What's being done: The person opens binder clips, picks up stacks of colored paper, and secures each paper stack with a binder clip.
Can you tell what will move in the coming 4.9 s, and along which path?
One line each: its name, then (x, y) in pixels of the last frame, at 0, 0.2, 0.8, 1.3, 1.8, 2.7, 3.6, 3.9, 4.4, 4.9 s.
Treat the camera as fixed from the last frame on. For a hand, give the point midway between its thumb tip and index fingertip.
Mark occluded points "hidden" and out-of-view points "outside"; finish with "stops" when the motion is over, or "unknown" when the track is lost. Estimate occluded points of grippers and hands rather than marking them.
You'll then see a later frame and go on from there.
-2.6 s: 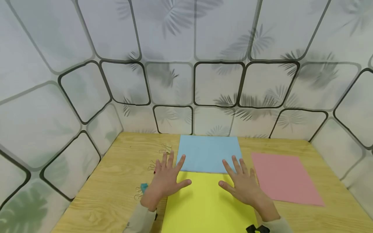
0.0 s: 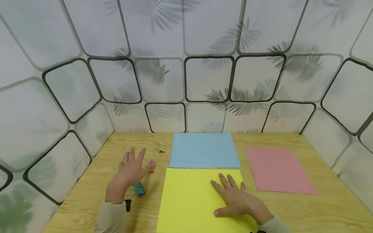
teal binder clip: (140, 190) (140, 190) (140, 190) (140, 190) (140, 189) (141, 186) (142, 187) (141, 185) (146, 184) (147, 190)
left hand: (150, 155) (147, 156) (142, 164) (133, 182) (135, 187) (135, 183) (139, 181) (139, 179) (143, 177) (146, 183)

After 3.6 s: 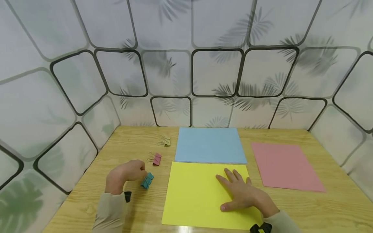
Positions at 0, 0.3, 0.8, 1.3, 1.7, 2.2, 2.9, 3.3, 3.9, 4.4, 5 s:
teal binder clip: (147, 181) (147, 178) (152, 178) (153, 184) (153, 184) (150, 179) (148, 150) (153, 148) (148, 134) (145, 134) (145, 131)
left hand: (145, 174) (144, 173) (148, 171) (152, 177) (154, 178) (145, 177) (142, 152) (145, 149) (147, 138) stops

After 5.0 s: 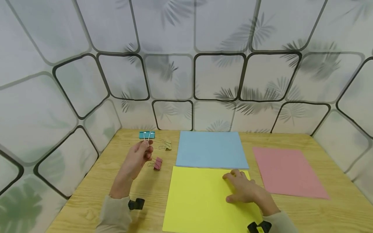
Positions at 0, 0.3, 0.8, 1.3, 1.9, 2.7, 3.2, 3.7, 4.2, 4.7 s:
stack of yellow paper: (212, 198) (212, 198) (212, 198) (212, 198) (211, 197) (214, 197) (215, 195) (215, 190) (218, 180) (223, 168)
right hand: (223, 188) (228, 183) (235, 180) (236, 180) (239, 175) (246, 182) (245, 166) (242, 160) (247, 154) (259, 144)

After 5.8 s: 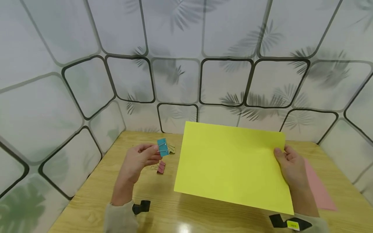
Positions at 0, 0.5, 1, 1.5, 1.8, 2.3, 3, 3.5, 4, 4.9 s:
teal binder clip: (163, 147) (173, 153) (175, 157) (175, 158) (175, 159) (174, 154) (170, 150) (166, 148) (170, 150) (174, 148)
stack of yellow paper: (233, 166) (233, 166) (234, 168) (234, 168) (233, 169) (232, 164) (224, 158) (218, 157) (228, 156) (231, 153)
left hand: (158, 147) (168, 153) (169, 158) (169, 159) (170, 159) (171, 151) (168, 147) (165, 144) (166, 147) (169, 148)
right hand: (274, 145) (275, 145) (275, 147) (275, 147) (274, 147) (276, 145) (262, 154) (254, 158) (267, 157) (270, 150)

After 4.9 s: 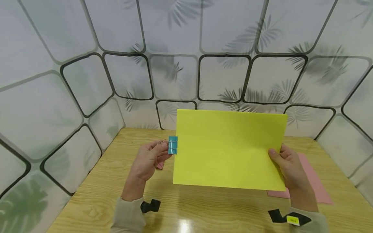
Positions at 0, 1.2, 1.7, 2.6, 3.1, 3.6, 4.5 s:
stack of yellow paper: (228, 149) (227, 150) (227, 149) (225, 149) (225, 149) (223, 148) (222, 155)
right hand: (267, 146) (265, 146) (264, 146) (262, 146) (262, 146) (261, 148) (261, 159)

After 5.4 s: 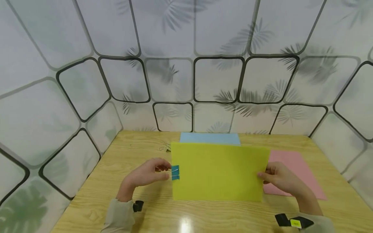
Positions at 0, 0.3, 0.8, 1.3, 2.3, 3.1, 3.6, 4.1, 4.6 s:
teal binder clip: (175, 172) (175, 174) (175, 177) (176, 179) (177, 183) stops
stack of yellow paper: (219, 173) (219, 178) (218, 183) (218, 186) stops
left hand: (171, 171) (171, 173) (170, 176) (171, 178) (171, 184) (172, 186) (172, 186) (177, 182) (176, 184)
right hand: (255, 174) (256, 177) (254, 179) (254, 182) (255, 187) (254, 188) (254, 185) stops

